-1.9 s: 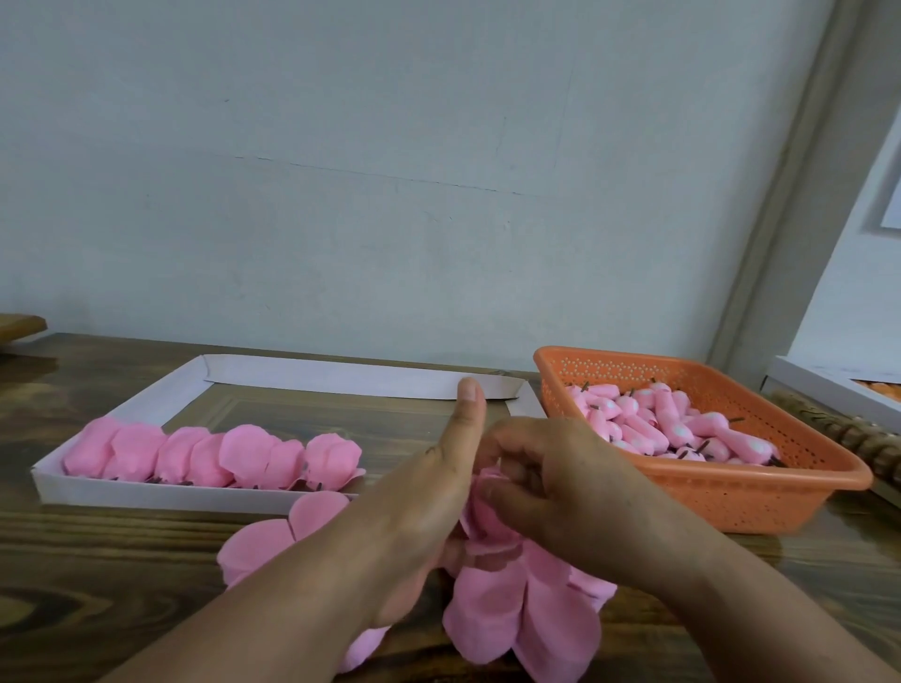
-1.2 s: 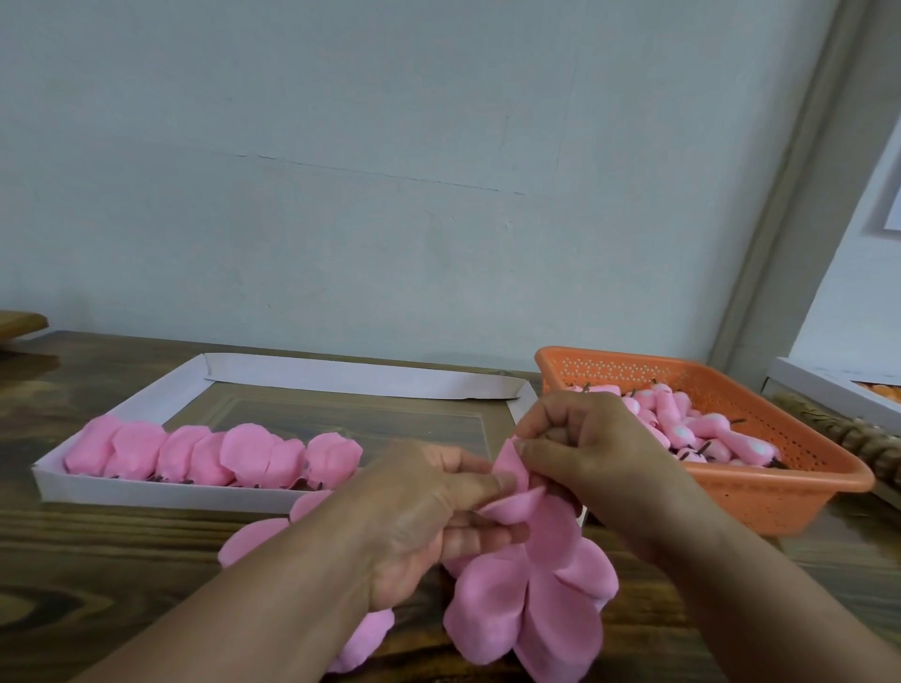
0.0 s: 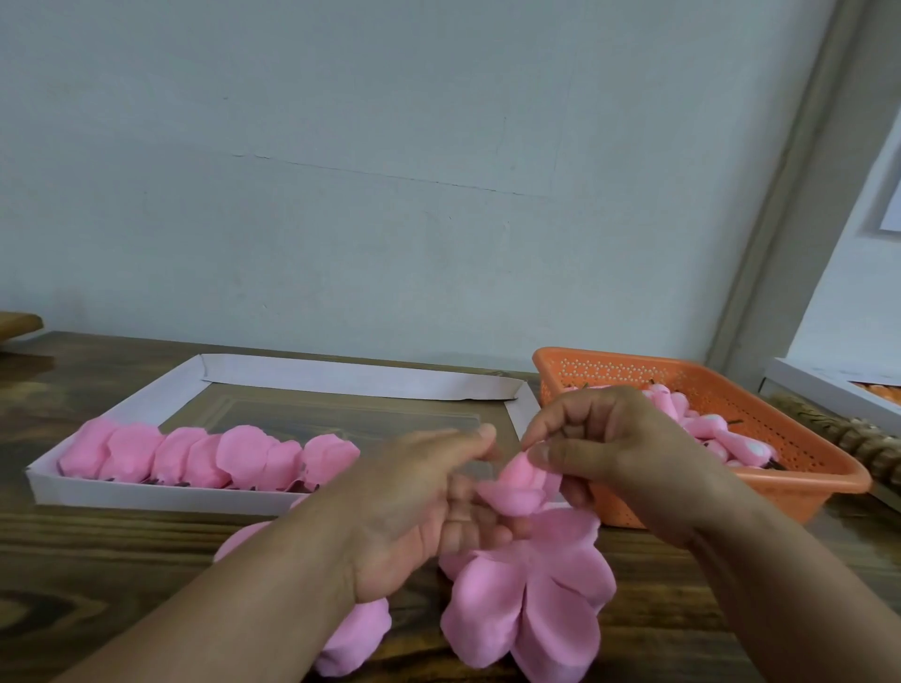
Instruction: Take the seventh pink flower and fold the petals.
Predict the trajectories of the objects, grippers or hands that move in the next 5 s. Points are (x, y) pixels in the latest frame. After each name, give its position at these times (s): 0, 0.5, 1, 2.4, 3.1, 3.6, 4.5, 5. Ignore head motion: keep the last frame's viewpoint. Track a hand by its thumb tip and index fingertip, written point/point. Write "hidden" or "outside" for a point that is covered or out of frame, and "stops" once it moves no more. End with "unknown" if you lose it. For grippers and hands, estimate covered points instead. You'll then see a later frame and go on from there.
left hand: (503, 438)/(517, 469) (515, 486)/(522, 489) (519, 467)/(501, 470) (515, 474)/(541, 473) (523, 474)/(552, 484) (521, 471)/(551, 492) (521, 470)/(551, 481) (520, 467)/(552, 465)
right hand: (528, 458)/(525, 457) (533, 452)/(528, 452) (508, 460)/(523, 470) (511, 439)/(520, 455) (516, 444)/(510, 455) (517, 443)/(515, 454) (514, 445)/(509, 454) (522, 459)/(504, 455)

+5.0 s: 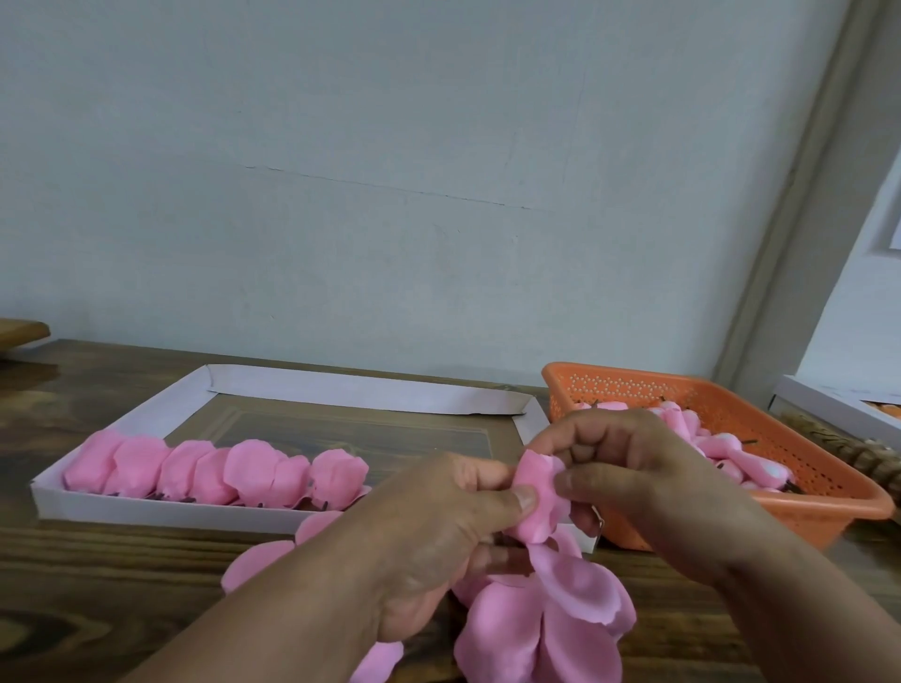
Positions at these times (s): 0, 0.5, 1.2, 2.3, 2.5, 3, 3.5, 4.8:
pink flower bud with stem: (539, 499) (539, 497) (527, 477) (524, 467) (526, 465) (519, 457) (523, 447) (531, 464)
left hand: (538, 489)/(571, 487) (537, 487)/(571, 491) (523, 474)/(557, 496) (524, 482)/(553, 474) (532, 472)/(561, 471) (539, 476)/(565, 467) (518, 448)/(559, 456) (529, 455)/(565, 466)
right hand: (540, 481)/(522, 477) (540, 475)/(524, 477) (549, 463)/(535, 437) (524, 486)/(526, 481) (526, 477)/(530, 473) (510, 472)/(529, 480) (521, 494)/(538, 449) (519, 439)/(546, 469)

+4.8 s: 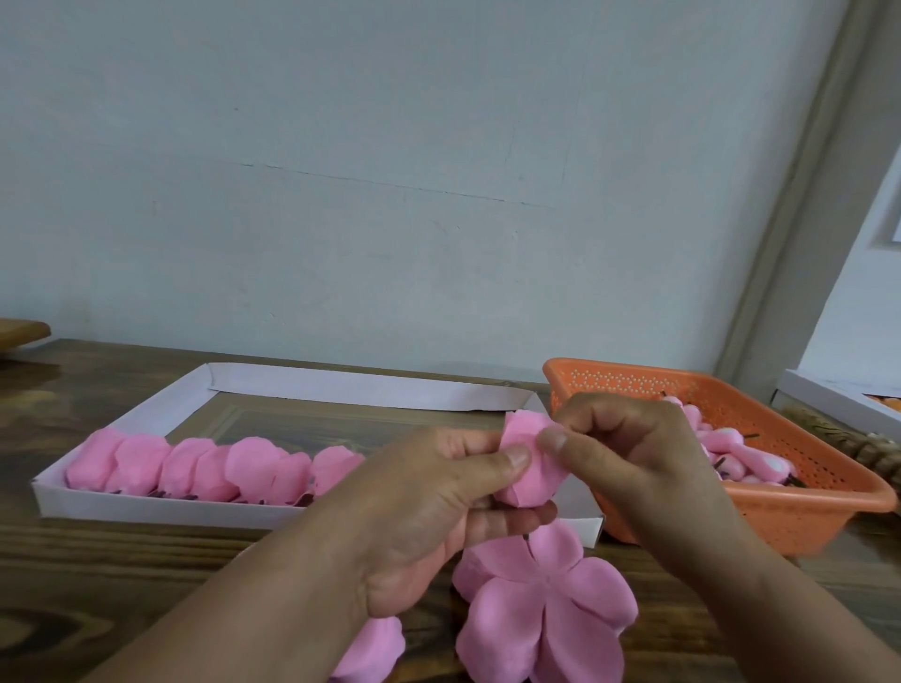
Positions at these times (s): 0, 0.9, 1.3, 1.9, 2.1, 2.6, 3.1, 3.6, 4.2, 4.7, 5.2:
pink flower bud with stem: (532, 459) (535, 464) (528, 463) (521, 453) (518, 451) (498, 443) (499, 438) (488, 435) stops
left hand: (530, 450)/(566, 461) (536, 453)/(571, 466) (523, 452)/(554, 463) (522, 453)/(550, 461) (521, 448)/(548, 454) (506, 435)/(535, 434) (519, 440)/(540, 436) (507, 433)/(535, 426) (502, 437)/(522, 443) (502, 433)/(518, 441) (508, 435)/(536, 458)
right hand: (519, 434)/(547, 464) (545, 457)/(551, 473) (533, 468)/(552, 479) (532, 462)/(541, 455) (532, 454)/(556, 477) (510, 460)/(502, 469) (502, 464)/(511, 464) (485, 466)/(493, 446) (484, 470)/(498, 477) (480, 476)/(493, 474) (473, 475)/(482, 472)

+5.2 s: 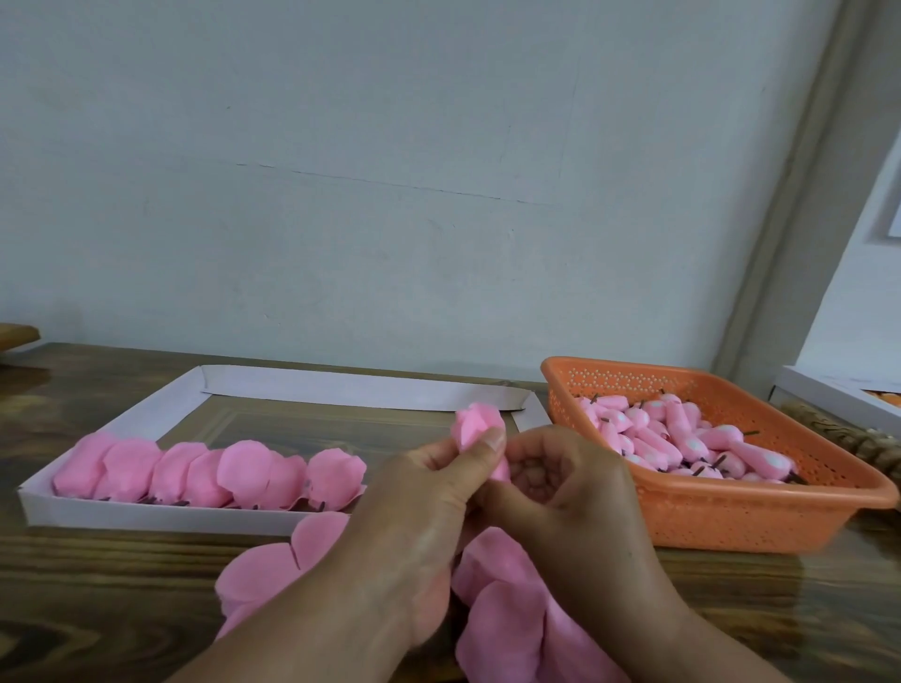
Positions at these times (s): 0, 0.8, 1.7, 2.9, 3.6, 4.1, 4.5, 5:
pink flower bud with stem: (480, 435) (474, 441) (480, 458) (455, 443) (455, 440) (456, 441) (455, 439) (460, 450)
pink five-petal sheet: (532, 594) (532, 594) (532, 594) (532, 594) (529, 609) (525, 606) (529, 592) (536, 573)
left hand: (507, 435)/(536, 458) (507, 440)/(532, 445) (506, 428)/(520, 455) (485, 405)/(493, 430) (484, 404)/(491, 430) (488, 404)/(493, 430) (488, 404)/(492, 428) (477, 402)/(488, 442)
right hand: (472, 477)/(481, 473) (462, 516)/(457, 495) (546, 579)/(557, 580) (502, 534)/(440, 525) (490, 550)/(473, 560) (498, 548)/(508, 563) (514, 537)/(526, 541) (514, 502)/(522, 513)

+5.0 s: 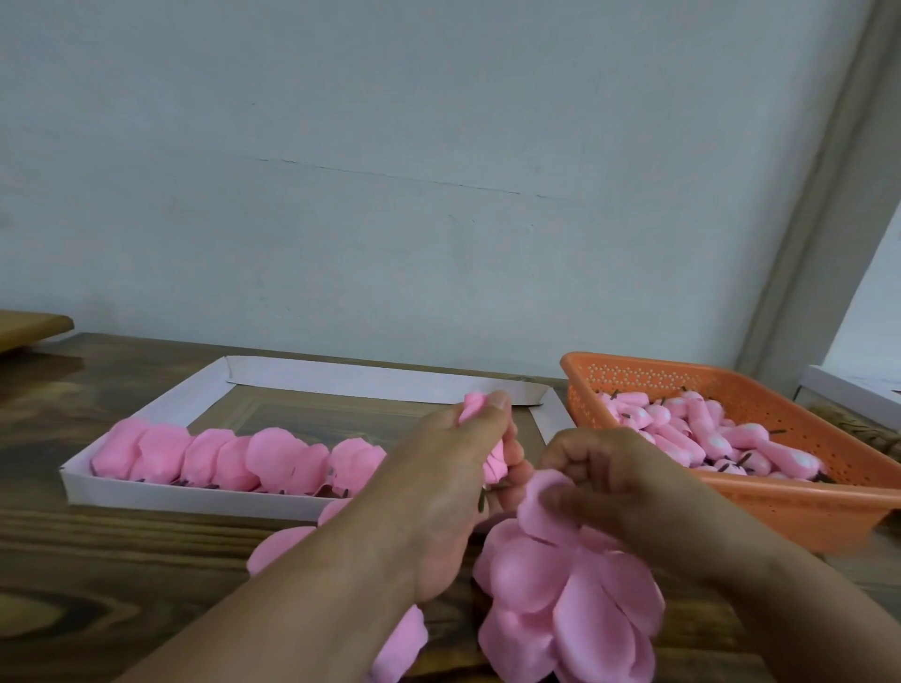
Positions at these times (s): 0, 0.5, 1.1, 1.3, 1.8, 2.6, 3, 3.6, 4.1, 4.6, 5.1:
pink flower bud with stem: (486, 439) (511, 469) (497, 478) (510, 492) (513, 463) (503, 453) (481, 433) (486, 445) (497, 445) stops
pink five-petal sheet: (572, 556) (600, 502) (596, 453) (616, 418) (572, 436) (546, 458) (513, 486) (460, 425) stops
left hand: (503, 393)/(514, 432) (548, 423)/(577, 467) (526, 432)/(530, 461) (531, 445)/(543, 483) (532, 410)/(544, 443) (532, 413)/(541, 452) (510, 412)/(548, 441) (498, 415)/(549, 444) (498, 416)/(542, 442) (496, 411)/(541, 437) (494, 416)/(536, 447)
right hand: (538, 493)/(547, 503) (556, 435)/(558, 444) (609, 404)/(589, 413) (630, 392)/(611, 402) (605, 394)/(578, 405) (547, 428)/(531, 395) (506, 474)/(506, 461) (493, 474)/(482, 483) (494, 480)/(494, 469) (502, 471)/(489, 470) (495, 469)/(494, 477)

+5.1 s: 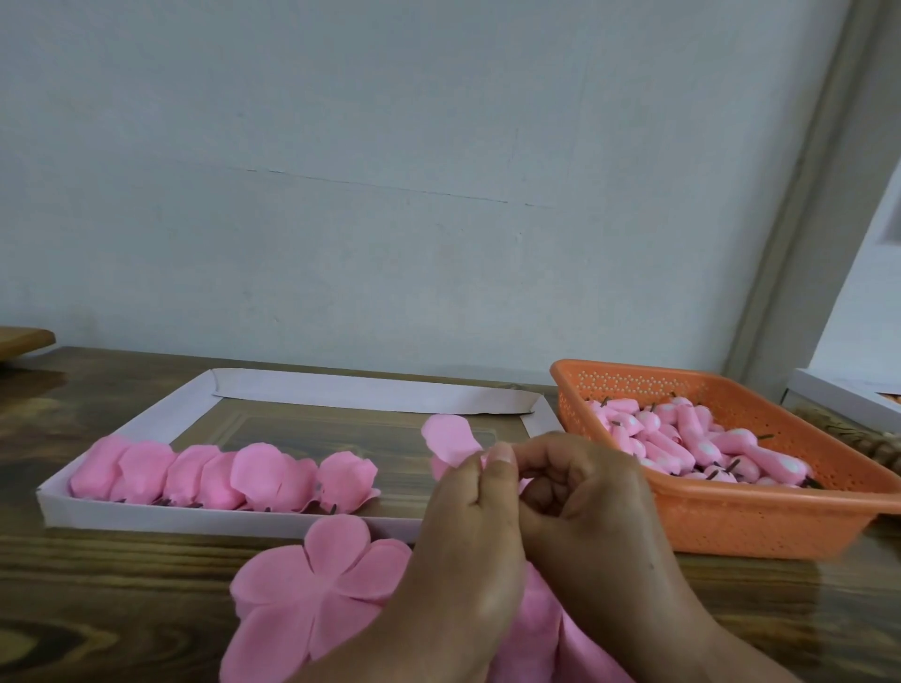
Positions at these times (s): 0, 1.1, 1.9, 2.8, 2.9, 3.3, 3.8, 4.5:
pink flower bud with stem: (484, 460) (526, 464) (524, 463) (571, 426) (568, 428) (552, 439) (540, 444) (561, 431)
pink five-petal sheet: (452, 442) (450, 433) (474, 487) (533, 496) (534, 497) (524, 503) (514, 508) (504, 487)
left hand: (481, 429)/(523, 460) (488, 399)/(550, 445) (488, 462)/(480, 422) (518, 501)/(471, 401) (527, 501)/(476, 397) (544, 477)/(543, 475) (499, 456)/(511, 472) (483, 440)/(506, 463)
right hand: (482, 483)/(481, 492) (486, 483)/(491, 475) (518, 485)/(520, 469) (556, 428)/(565, 425) (553, 432)/(563, 427) (543, 442)/(545, 438) (532, 450)/(541, 441) (548, 435)/(557, 431)

